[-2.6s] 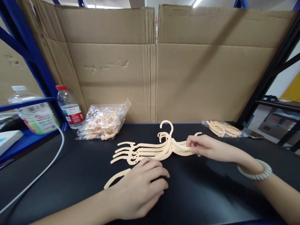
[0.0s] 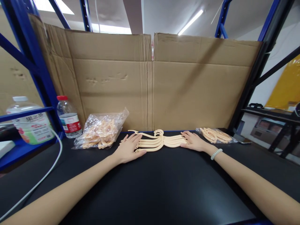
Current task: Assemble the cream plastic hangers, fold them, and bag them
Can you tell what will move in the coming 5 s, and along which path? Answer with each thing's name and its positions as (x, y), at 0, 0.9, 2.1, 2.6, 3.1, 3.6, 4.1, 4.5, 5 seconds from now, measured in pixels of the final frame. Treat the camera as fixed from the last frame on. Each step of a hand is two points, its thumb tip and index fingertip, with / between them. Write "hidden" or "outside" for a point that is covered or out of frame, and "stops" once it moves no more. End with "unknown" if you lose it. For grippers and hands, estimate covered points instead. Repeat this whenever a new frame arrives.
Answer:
left hand: (146, 151)/(144, 136) (143, 147)/(139, 138) (139, 147)/(136, 139) stops
right hand: (180, 145)/(180, 133) (182, 144)/(181, 134) (183, 142)/(182, 134) (184, 137)/(182, 136) (187, 133)/(183, 134) (200, 152)/(189, 134) (193, 141)/(189, 138) (193, 137)/(191, 140) (192, 134)/(190, 137)

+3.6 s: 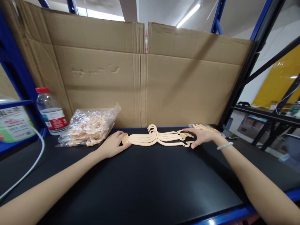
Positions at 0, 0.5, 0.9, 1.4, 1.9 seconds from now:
left hand: (131, 143)/(129, 136) (131, 143)/(128, 135) (131, 143)/(128, 135) (131, 142)/(129, 134) (135, 146)/(135, 135)
right hand: (191, 147)/(181, 131) (185, 137)/(182, 134) (185, 133)/(183, 136) (184, 130)/(182, 133) (187, 135)/(177, 127)

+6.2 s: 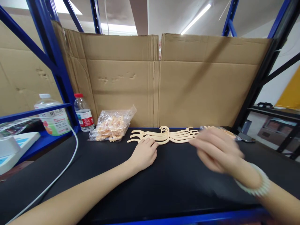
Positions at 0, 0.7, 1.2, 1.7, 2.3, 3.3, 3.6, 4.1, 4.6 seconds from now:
cream folding plastic hanger: (169, 140) (171, 134) (172, 131) (168, 132) (166, 130) (171, 151) (167, 150) stops
left hand: (156, 151)/(158, 149) (161, 155)/(163, 152) (154, 142)/(148, 135) (156, 143)/(157, 139) (155, 142)/(155, 139) (159, 141)/(155, 137) (161, 143)/(158, 141) (161, 143)/(161, 140) (161, 142)/(161, 138)
right hand: (190, 141)/(184, 139) (183, 139)/(182, 140) (185, 139)/(181, 137) (184, 138)/(189, 139) (186, 136)/(183, 133) (183, 138)/(180, 134) (179, 150)/(173, 137) (177, 159)/(167, 147) (176, 162)/(166, 145)

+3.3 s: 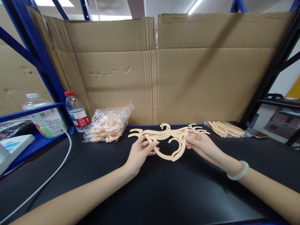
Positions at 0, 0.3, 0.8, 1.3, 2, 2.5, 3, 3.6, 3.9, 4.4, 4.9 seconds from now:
cream folding plastic hanger: (172, 153) (168, 151) (166, 153) (166, 153) (164, 154) (164, 159) stops
left hand: (158, 142)/(153, 137) (160, 144)/(157, 142) (160, 145)/(160, 141) (159, 144)/(160, 138) (160, 144)/(159, 142) (159, 148)/(154, 140) (165, 174)/(166, 151) (165, 178)/(166, 151) (162, 158)/(162, 147) (148, 140)/(149, 140) (148, 142)/(149, 141)
right hand: (186, 138)/(182, 133) (181, 152)/(174, 137) (179, 164)/(167, 149) (177, 168)/(166, 147) (176, 172)/(164, 151) (175, 174)/(163, 152) (176, 166)/(165, 155) (177, 165)/(165, 156) (187, 140)/(181, 137) (192, 138)/(188, 136) (190, 137)/(189, 139)

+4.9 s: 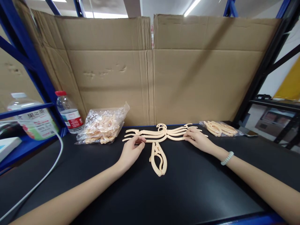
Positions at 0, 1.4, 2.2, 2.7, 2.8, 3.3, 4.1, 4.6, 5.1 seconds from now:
cream folding plastic hanger: (167, 136) (166, 126) (163, 127) (163, 127) (164, 126) (163, 127) (171, 160) (168, 160) (170, 163)
left hand: (144, 143)/(145, 142) (147, 140)/(142, 127) (145, 140)/(146, 132) (144, 139)/(145, 132) (144, 139)/(145, 132) (145, 138)/(144, 134) (163, 149)/(160, 150) (164, 152)/(164, 150) (164, 151)/(163, 152)
right hand: (186, 137)/(185, 139) (188, 132)/(188, 132) (188, 131)/(188, 131) (188, 131)/(186, 132) (189, 130)/(186, 131) (188, 131)/(185, 125) (181, 153)/(173, 150) (182, 171)/(168, 159) (179, 171)/(174, 167)

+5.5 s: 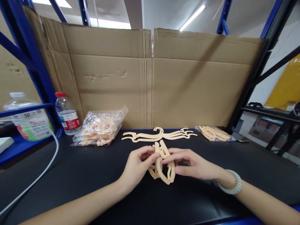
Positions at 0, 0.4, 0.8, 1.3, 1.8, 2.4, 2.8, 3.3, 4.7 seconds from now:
cream folding plastic hanger: (154, 169) (156, 163) (155, 161) (154, 160) stops
cream folding plastic hanger: (165, 163) (174, 160) (170, 161) stops
cream folding plastic hanger: (163, 137) (163, 137) (163, 137) (163, 137) (163, 137) (162, 137) (164, 130) (170, 124) (160, 130)
left hand: (161, 152)/(160, 151) (159, 173)/(163, 158) (159, 176)/(163, 164) (159, 178)/(162, 160) (148, 148)/(149, 148) (145, 145)/(146, 145) (144, 145)/(144, 145) (141, 143)/(139, 140) (144, 142)/(144, 138)
right hand: (174, 172)/(161, 164) (173, 153)/(167, 154) (175, 179)/(164, 155) (172, 177)/(165, 151) (185, 140)/(180, 136) (181, 143)/(181, 144) (184, 138)/(184, 139) (186, 134)/(187, 136) (186, 135)/(183, 135)

